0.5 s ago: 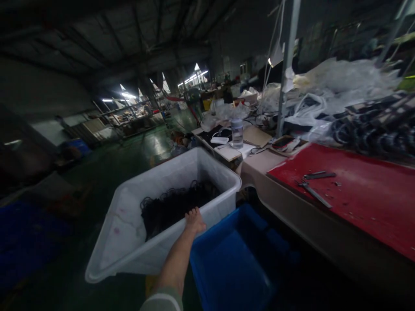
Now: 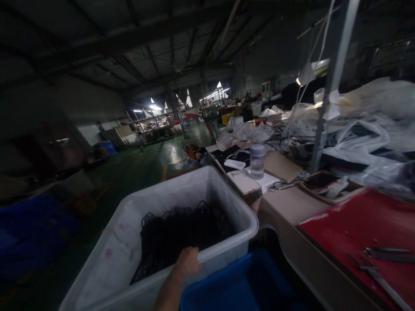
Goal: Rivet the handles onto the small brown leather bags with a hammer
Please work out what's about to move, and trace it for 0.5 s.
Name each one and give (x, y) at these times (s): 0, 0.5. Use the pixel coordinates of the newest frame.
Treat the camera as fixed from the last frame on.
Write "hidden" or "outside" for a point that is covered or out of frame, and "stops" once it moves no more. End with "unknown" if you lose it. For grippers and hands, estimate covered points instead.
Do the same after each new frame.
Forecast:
white plastic bin of black handles: (167, 239) (176, 223)

